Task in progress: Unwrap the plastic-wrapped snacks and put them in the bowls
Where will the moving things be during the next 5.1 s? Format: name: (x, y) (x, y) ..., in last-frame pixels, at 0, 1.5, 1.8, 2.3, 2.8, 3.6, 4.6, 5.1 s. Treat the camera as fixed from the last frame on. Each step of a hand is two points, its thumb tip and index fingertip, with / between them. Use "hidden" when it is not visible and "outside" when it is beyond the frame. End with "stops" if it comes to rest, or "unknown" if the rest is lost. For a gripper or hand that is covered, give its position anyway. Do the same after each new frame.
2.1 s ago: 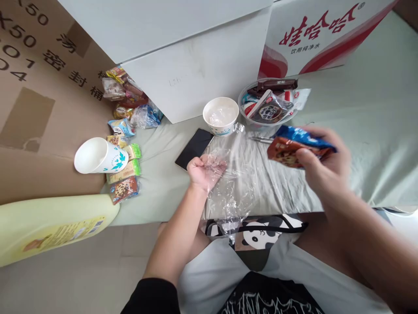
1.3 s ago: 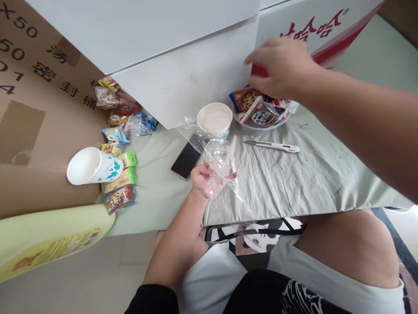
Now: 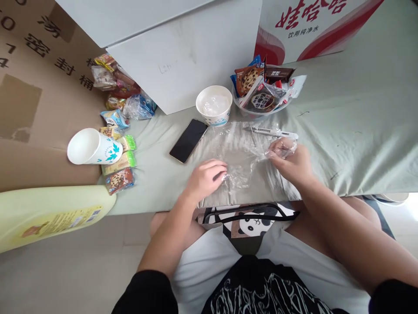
clear plastic wrap: (248, 157) (232, 200) (231, 173) (243, 159) (239, 177) (235, 162) (241, 164) (201, 124)
left hand: (228, 177)/(230, 174) (220, 202)/(220, 193) (193, 148)/(218, 146) (226, 166)/(234, 160) (220, 163)/(225, 170) (231, 160)/(230, 157) (242, 170)/(240, 156) (196, 129)/(194, 130)
right hand: (265, 152)/(276, 156) (242, 188)/(236, 178) (237, 182)/(245, 187) (246, 169)/(238, 153) (253, 164)/(251, 172) (240, 167)/(247, 165) (239, 169)/(245, 169) (253, 150)/(252, 150)

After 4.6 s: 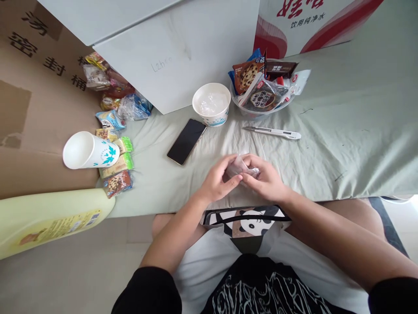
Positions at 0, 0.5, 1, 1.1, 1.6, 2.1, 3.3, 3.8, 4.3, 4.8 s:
clear plastic wrap: (240, 167) (198, 126) hidden hidden hidden hidden hidden hidden hidden hidden
white paper cup with blue print: (212, 104) (212, 104) (215, 97) (216, 95) (280, 69) (414, 11) hidden hidden hidden hidden
clear bowl of snacks: (263, 94) (263, 94) (272, 89) (269, 91) (351, 85) outside hidden hidden hidden hidden
white paper cup with blue print: (90, 151) (90, 151) (90, 151) (90, 151) (90, 151) (90, 151) (90, 151) (90, 151) (94, 146) (75, 101)
left hand: (242, 174)/(239, 158) (193, 131)/(190, 132) unknown
right hand: (238, 173)/(245, 173) (253, 152)/(252, 152) (275, 120)/(273, 105) (268, 117)/(268, 107) (351, 113)/(355, 109) outside unknown

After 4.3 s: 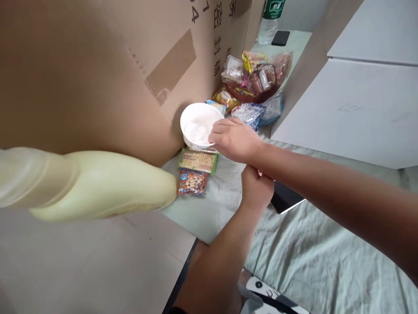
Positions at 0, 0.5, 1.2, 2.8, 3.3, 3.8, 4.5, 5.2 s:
white paper cup with blue print: (201, 126) (221, 79) (242, 153) (247, 154) (287, 164) outside stops
pink plastic bowl: (255, 87) (255, 87) (258, 79) hidden hidden outside outside outside
white utility knife: outside outside outside outside outside outside (405, 242) outside
yellow snack bars: (253, 60) (253, 60) (253, 60) (253, 60) (253, 60) (253, 60) (225, 117) (341, 238)
clear plastic wrap: hidden hidden hidden hidden hidden hidden (256, 124) (417, 283)
left hand: (275, 168)/(276, 165) (252, 157)/(249, 151) (226, 154)/(222, 141) (260, 173)/(252, 160) (283, 184)/(276, 189) (404, 200)/(415, 196) (264, 147)/(264, 137) outside/(398, 252)
right hand: (215, 141)/(211, 145) (234, 96)/(234, 102) (239, 95)/(244, 98) unknown

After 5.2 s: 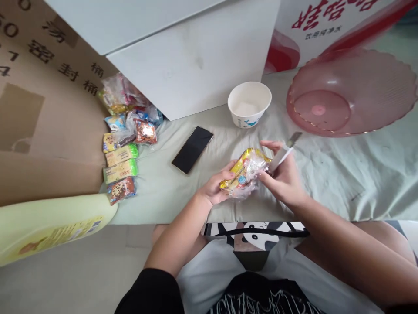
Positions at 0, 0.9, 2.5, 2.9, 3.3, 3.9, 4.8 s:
white utility knife: (283, 155) (257, 157) hidden (250, 163) (276, 160) (299, 152) (299, 152)
yellow snack bars: (244, 170) (237, 163) (228, 152) (232, 153) (223, 151) (246, 178) (255, 168)
clear plastic wrap: (247, 176) (240, 163) (233, 150) (234, 153) (230, 151) (237, 170) (245, 184)
right hand: (255, 170)/(261, 152) (250, 165)/(253, 168) unknown

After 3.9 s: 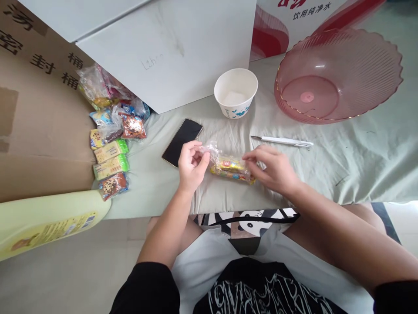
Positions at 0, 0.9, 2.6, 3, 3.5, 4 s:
yellow snack bars: (232, 169) (241, 159) hidden (310, 98) stops
clear plastic wrap: (223, 162) (232, 175) (243, 165) (228, 178) (236, 165) (244, 167)
left hand: (208, 153)/(200, 146) (225, 189)/(227, 191) (215, 156)/(208, 160) (195, 160)/(193, 169) (196, 156)/(179, 136) (212, 169)/(189, 142)
right hand: (248, 161)/(242, 159) (259, 182)/(253, 184) unknown

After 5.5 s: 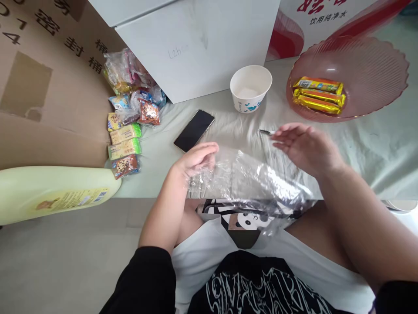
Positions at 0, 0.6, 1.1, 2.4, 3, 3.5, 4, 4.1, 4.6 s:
clear plastic wrap: (248, 183) (250, 157) (240, 166) (251, 144) (226, 123) hidden hidden hidden hidden
green-edged cracker pack: (124, 149) (124, 149) (124, 149) (124, 149) (124, 149) (124, 149) (124, 149) (128, 148) (102, 145)
left hand: (222, 148)/(215, 152) (237, 162)/(251, 143) (227, 144)/(225, 149) (219, 141)/(217, 137) (228, 123)/(230, 118) (251, 105)/(254, 100) (152, 139)/(142, 134) (148, 149)/(135, 144) (103, 147)/(102, 140)
right hand: (298, 131)/(280, 132) (249, 148)/(252, 150) (263, 148)/(264, 152) (260, 147)/(267, 139) (261, 145)/(257, 145) (261, 138)/(257, 142) (253, 149)/(254, 150) stops

